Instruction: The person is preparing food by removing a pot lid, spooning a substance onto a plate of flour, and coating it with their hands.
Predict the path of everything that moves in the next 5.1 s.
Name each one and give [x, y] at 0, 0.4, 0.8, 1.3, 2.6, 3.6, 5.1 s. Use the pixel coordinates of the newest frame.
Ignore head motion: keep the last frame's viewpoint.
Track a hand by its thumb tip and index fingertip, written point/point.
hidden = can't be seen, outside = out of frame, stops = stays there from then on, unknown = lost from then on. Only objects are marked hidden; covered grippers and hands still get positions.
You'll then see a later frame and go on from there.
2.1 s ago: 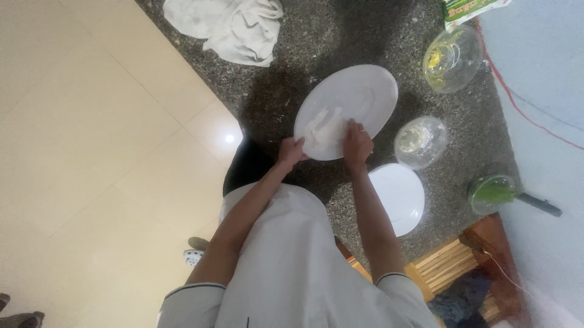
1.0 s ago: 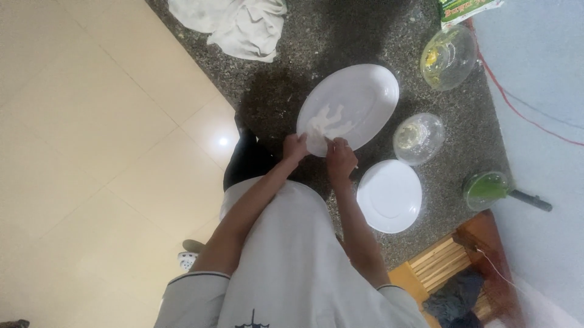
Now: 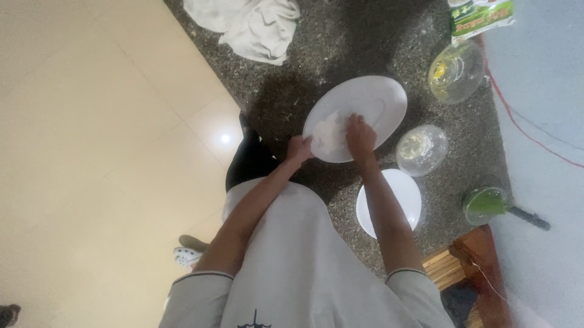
small metal spoon: [352, 122] [338, 135] [337, 147] [336, 144] [335, 144] [336, 147] [371, 122]
right hand: [350, 126]/[355, 116] [338, 141]/[337, 136] [335, 151]/[341, 152] [333, 149]/[336, 152] [329, 150]/[331, 153] [335, 146]/[336, 149] [370, 125]/[372, 119]

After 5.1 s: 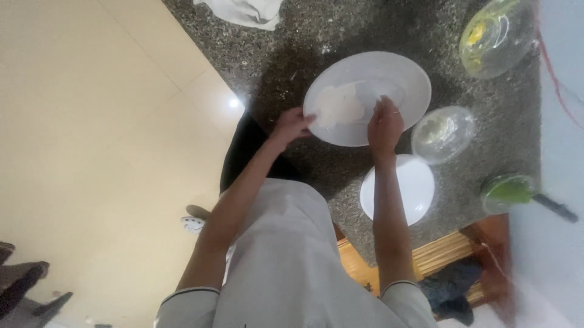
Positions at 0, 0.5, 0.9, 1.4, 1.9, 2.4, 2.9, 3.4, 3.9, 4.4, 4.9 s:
small metal spoon: [380, 101] [363, 87] [348, 96] [346, 119] [369, 118] [357, 114] [343, 112] [339, 122] [366, 108] [353, 98] [349, 117]
small clear bowl with flour residue: [443, 135] [443, 135] [443, 135] [443, 135] [443, 135] [455, 148] [477, 155] stops
left hand: [317, 115]/[308, 111] [312, 109]/[307, 100] [307, 109]/[303, 102] [309, 108]/[306, 102] [314, 110]/[313, 104] [312, 112]/[316, 119] [313, 112]/[316, 121] [313, 114]/[317, 125] [318, 116]/[319, 125] [316, 115]/[319, 112] [320, 111]/[323, 111]
right hand: [378, 104]/[381, 98] [365, 92]/[370, 83] [349, 102]/[349, 100] [348, 123]/[350, 123] [366, 121]/[366, 122] [353, 127]/[363, 116] [341, 115]/[345, 121] [335, 125]/[343, 127] [360, 113]/[363, 106] [351, 103]/[353, 94] [346, 120]/[355, 115]

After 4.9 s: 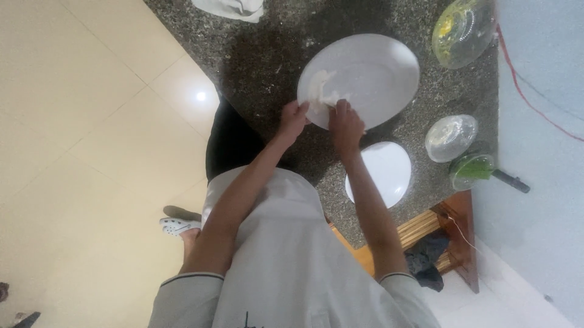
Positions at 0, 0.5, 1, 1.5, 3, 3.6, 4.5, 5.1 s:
large white oval plate: [358, 82] [354, 89] [316, 117] [316, 122] stops
small metal spoon: [335, 108] [347, 104] [338, 77] [347, 75] [337, 81] [332, 111] [347, 97] [327, 117]
left hand: [305, 102]/[307, 102] [304, 101]/[304, 100] [291, 95]/[282, 90] [287, 101]/[285, 104] [287, 97]/[286, 106] [287, 99]/[281, 114] [287, 98]/[286, 97] [287, 97]/[285, 111]
right hand: [332, 110]/[340, 105] [345, 112]/[343, 103] [335, 81]/[337, 72] [332, 72]/[328, 70] [328, 74]/[325, 73] [321, 113]/[322, 110] [341, 96]/[341, 97] [324, 116]/[333, 123]

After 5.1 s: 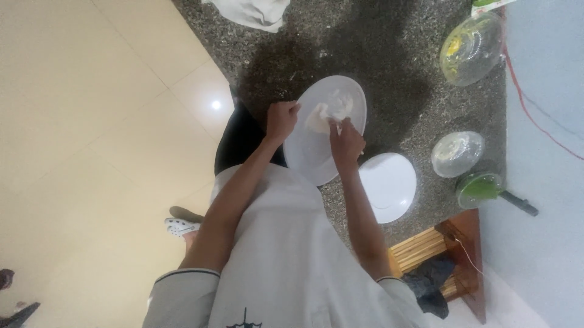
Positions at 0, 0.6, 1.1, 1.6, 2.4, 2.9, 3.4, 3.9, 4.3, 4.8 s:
large white oval plate: [325, 130] [324, 129] [325, 130] [326, 128] [326, 126] [331, 120] [326, 128] stops
small metal spoon: [335, 123] [361, 106] [343, 114] [337, 126] [343, 133] [339, 94] [332, 128] [352, 104] [329, 108] [351, 116]
left hand: [298, 103]/[295, 116] [299, 103]/[299, 105] [299, 104]/[299, 115] [299, 105]/[298, 112] [300, 104]/[298, 117] [301, 104]/[300, 115] [300, 105]/[302, 111] [301, 102]/[300, 116] stops
right hand: [332, 122]/[340, 129] [360, 108]/[365, 103] [340, 116]/[343, 121] [337, 131]/[336, 135] [343, 134]/[342, 138] [338, 91]/[344, 93] [330, 132]/[334, 131] [355, 104]/[366, 96] [328, 113]/[328, 104] [348, 120]/[355, 118]

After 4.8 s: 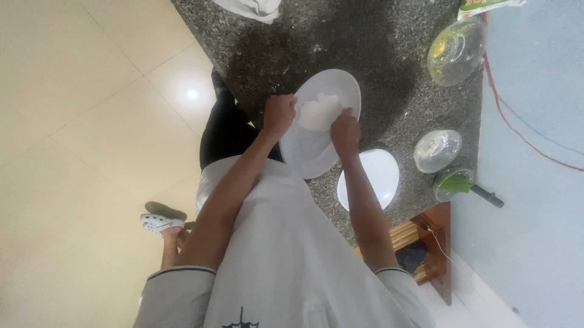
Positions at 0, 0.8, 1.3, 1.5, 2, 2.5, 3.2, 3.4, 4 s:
small metal spoon: [343, 113] [332, 107] [323, 124] [331, 134] [326, 136] [347, 114] [317, 136] [310, 138] [322, 144]
right hand: [340, 117]/[346, 115] [327, 109]/[325, 106] [323, 129]/[325, 125] [327, 144]/[332, 132] [324, 135]/[330, 147] [344, 118]/[347, 115] [314, 140]/[316, 141] [309, 142]/[310, 147] [321, 143]/[324, 158]

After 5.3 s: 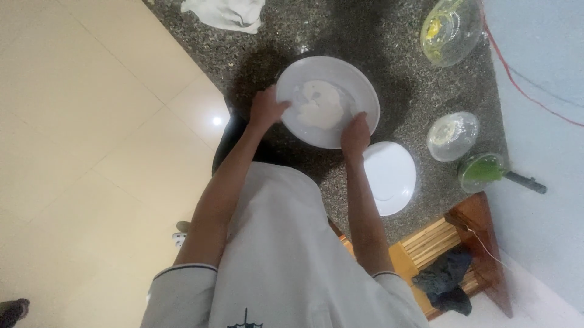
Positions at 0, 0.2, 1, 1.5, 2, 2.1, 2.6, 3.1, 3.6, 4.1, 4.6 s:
large white oval plate: [328, 102] [325, 105] [323, 110] [328, 105] [328, 106] [327, 106] [326, 106] [329, 105] [332, 110] [332, 109] [338, 114]
small metal spoon: [352, 118] [342, 117] [317, 116] [323, 136] [343, 139] [345, 137] [311, 126] [344, 124] [343, 122] [320, 120] [318, 130]
left hand: [289, 98]/[279, 94] [289, 108]/[283, 105] [286, 107]/[281, 108] [289, 112]/[287, 119] [281, 101]/[276, 109] [285, 105]/[279, 104] [282, 113]/[282, 117] [286, 114]/[285, 127] [290, 130]/[286, 129] [293, 129]/[286, 127] [307, 134]/[295, 132]
right hand: [353, 121]/[365, 113] [340, 122]/[350, 112] [316, 120]/[317, 128] [319, 143]/[325, 133] [344, 139]/[344, 143] [346, 140]/[349, 141] [307, 134]/[318, 125] [345, 128]/[347, 125] [343, 134]/[348, 122] [318, 129]/[319, 121] [317, 135]/[317, 134]

